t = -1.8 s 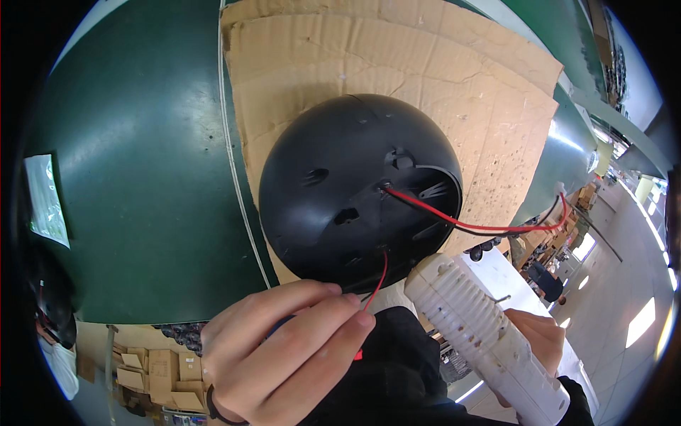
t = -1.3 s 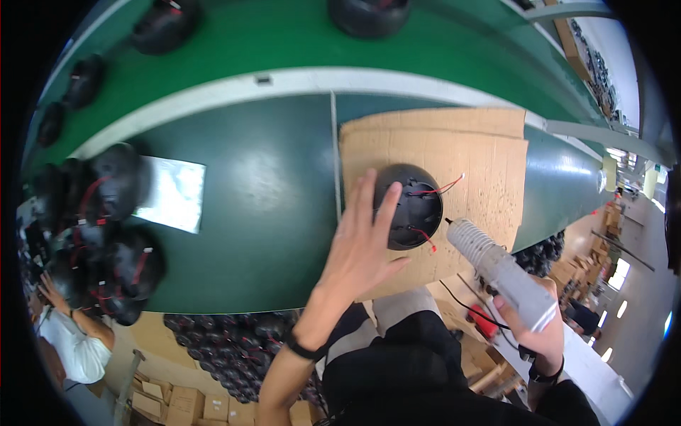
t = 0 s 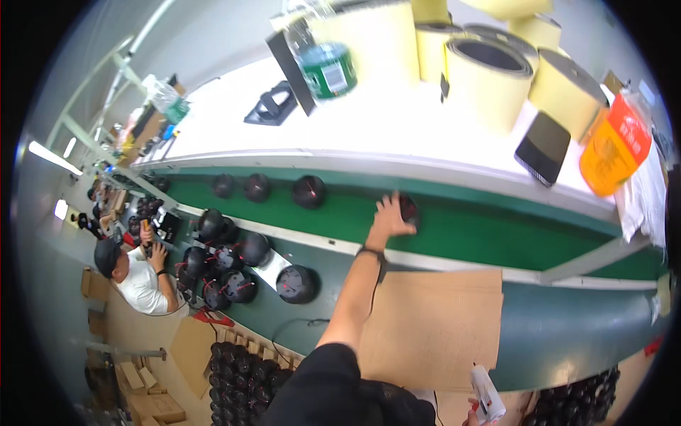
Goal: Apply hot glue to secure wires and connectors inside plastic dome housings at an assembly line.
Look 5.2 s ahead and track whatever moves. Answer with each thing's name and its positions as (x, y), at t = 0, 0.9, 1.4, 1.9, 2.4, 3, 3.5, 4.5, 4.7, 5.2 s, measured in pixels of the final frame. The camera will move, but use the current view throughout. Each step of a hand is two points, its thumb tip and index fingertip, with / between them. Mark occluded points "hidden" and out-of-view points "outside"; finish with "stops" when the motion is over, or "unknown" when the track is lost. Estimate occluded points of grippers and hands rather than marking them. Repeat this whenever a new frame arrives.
white hot glue gun: (486, 394) (450, 368) (407, 397) (406, 395) (409, 396) (410, 398) (409, 398) (395, 400) stops
black plastic dome housing with wires: (404, 213) (384, 342) (381, 349) (380, 349) (380, 354) (381, 353) (382, 341) (381, 337) (382, 342) (382, 344)
left hand: (414, 232)/(395, 190) (361, 357)/(350, 361) (371, 346)/(377, 341) (381, 336)/(388, 335) (400, 330)/(403, 329) (394, 328)/(398, 326) (364, 354)/(370, 349) (363, 344)/(368, 336) (371, 328)/(373, 324) (372, 328)/(374, 323)
right hand: (472, 415)/(478, 402) (439, 387)/(446, 377) (409, 406)/(411, 392) (404, 401)/(411, 390) (405, 401)/(413, 393) (406, 402)/(415, 396) (407, 402)/(416, 394) (398, 403)/(403, 394) (392, 402)/(399, 393) (391, 401)/(400, 396)

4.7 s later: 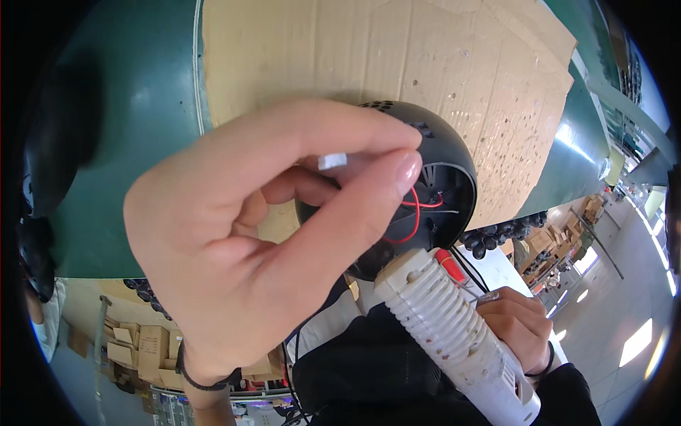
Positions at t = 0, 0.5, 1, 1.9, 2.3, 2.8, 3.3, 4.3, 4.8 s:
white hot glue gun: (458, 335) (457, 332) (463, 330) (467, 327) (532, 312) (554, 275) (536, 217) (593, 209) (602, 221)
black plastic dome housing with wires: (399, 192) (400, 195) (379, 193) (394, 185) (408, 203) (151, 211) (109, 257) stops
left hand: (360, 159)/(354, 132) (368, 156)/(359, 125) (286, 291)/(299, 262) (321, 304)/(305, 205) (363, 264)/(338, 130) (210, 238)/(102, 202) (315, 359)/(259, 304) unknown
right hand: (463, 341)/(476, 323) (459, 340)/(478, 326) (464, 334)/(481, 322) (473, 344)/(486, 327) (518, 365)/(536, 336) (540, 304)/(538, 291) (534, 249)/(530, 225) (597, 241)/(584, 224) (600, 256)/(597, 236)

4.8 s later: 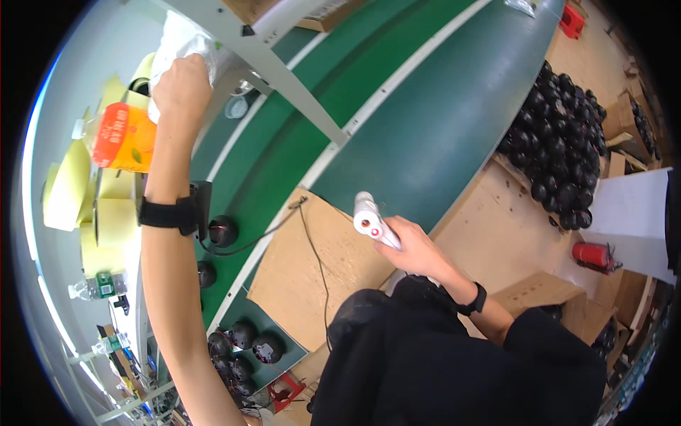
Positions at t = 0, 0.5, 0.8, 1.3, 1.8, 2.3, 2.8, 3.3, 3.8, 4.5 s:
white hot glue gun: (371, 222) (371, 224) (376, 209) (374, 196) (376, 211) (377, 225) (330, 258) (335, 255) stops
white woven bag: (183, 55) (181, 55) (182, 62) (187, 40) (194, 36) (173, 55) (155, 76) (154, 74) (151, 79) (147, 83)
left hand: (195, 77)/(193, 75) (184, 107)/(182, 104) (235, 93)/(235, 91) (231, 54)/(234, 52) (224, 66)/(225, 66) (202, 75)/(200, 76) (182, 140)/(169, 116) (195, 117)/(187, 102) (229, 128)/(201, 112) (220, 141)/(202, 124)
right hand: (379, 245)/(381, 231) (369, 252)/(370, 236) (376, 239)/(379, 231) (379, 227)/(379, 221) (364, 240)/(366, 229) (379, 250)/(378, 233) (310, 243)/(299, 231) (201, 76)/(209, 73) (202, 75)/(207, 71) (175, 91)/(205, 74)

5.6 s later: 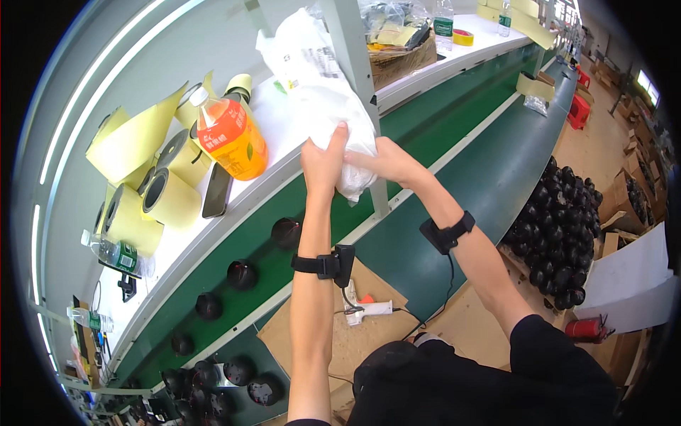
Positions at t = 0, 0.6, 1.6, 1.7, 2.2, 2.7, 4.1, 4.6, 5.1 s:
white woven bag: (322, 101) (336, 119) (332, 152) (332, 164) (331, 208) (341, 216) (351, 194) (365, 195) (346, 215)
left hand: (339, 126)/(333, 128) (337, 153)/(338, 151) (345, 206)/(332, 200) (348, 223)/(337, 218) (334, 257)/(331, 254) (341, 258)/(339, 253) unknown
right hand: (346, 162)/(346, 153) (358, 147)/(354, 161) (356, 215)/(355, 196) (363, 228)/(362, 208) (425, 248)/(410, 238) (416, 258)/(409, 262) (397, 281)/(391, 278) (415, 257)/(406, 251) (418, 273)/(425, 272)

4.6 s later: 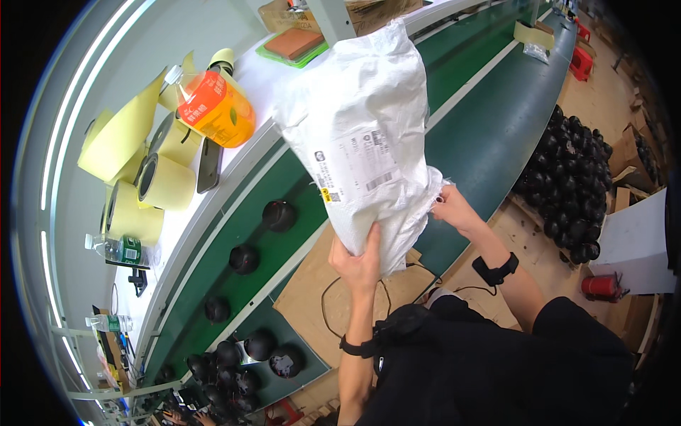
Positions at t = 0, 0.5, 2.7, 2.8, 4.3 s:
white hot glue gun: (368, 254) (368, 254) (368, 254) (368, 254) (344, 279)
white woven bag: (362, 144) (345, 168) (282, 82) (282, 85) hidden
translucent glue stick: hidden hidden (510, 224) (514, 221) (335, 342)
left hand: (375, 224)/(358, 218) (364, 229)/(352, 223) (268, 69)/(247, 66) (265, 72)/(243, 68) (342, 314)/(340, 306)
right hand: (423, 206)/(412, 200) (428, 222)/(435, 221) (544, 221)/(538, 214) (536, 220)/(531, 216) (378, 278)/(377, 256)

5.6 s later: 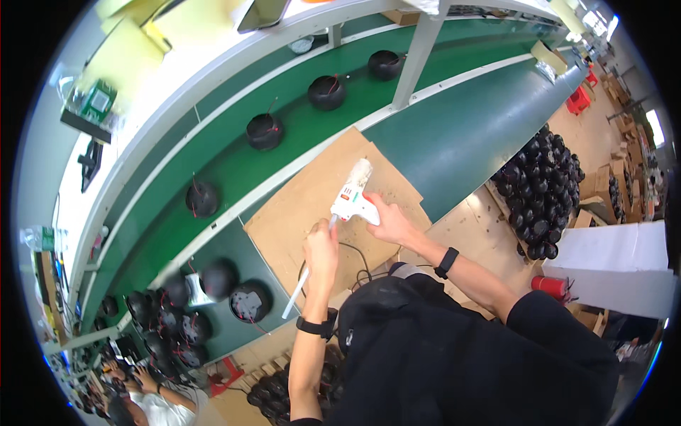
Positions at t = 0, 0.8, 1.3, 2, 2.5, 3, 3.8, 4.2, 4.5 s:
white hot glue gun: (354, 195) (502, 171) (505, 174) (492, 148) (477, 149) (479, 179) (462, 164) (456, 197) (434, 203)
translucent glue stick: (309, 268) (554, 192) (542, 178) (550, 160) (547, 168) (539, 192) (517, 140) (502, 147) (471, 163)
black plastic dome housing with wires: (385, 65) (385, 65) (382, 43) (180, 227) (225, 328) (228, 301) hidden hidden hidden
black plastic dome housing with wires: (264, 131) (264, 131) (264, 131) (264, 131) (264, 131) (264, 131) (349, 198) (361, 188) (360, 192)
left hand: (336, 229)/(329, 225) (372, 73)/(364, 56) (379, 70)/(354, 45) (206, 225)/(166, 238) (245, 330)/(207, 330) (338, 133)/(312, 107) (373, 201)/(328, 187) (358, 193)/(349, 180) (361, 183)/(361, 172)
right hand: (372, 225)/(367, 194) (502, 189)/(496, 179) (505, 193)/(499, 184) (492, 175)/(485, 160) (475, 176)/(467, 162) (478, 197)/(472, 187) (465, 177)/(451, 166) (455, 210)/(449, 206) (423, 218)/(432, 209)

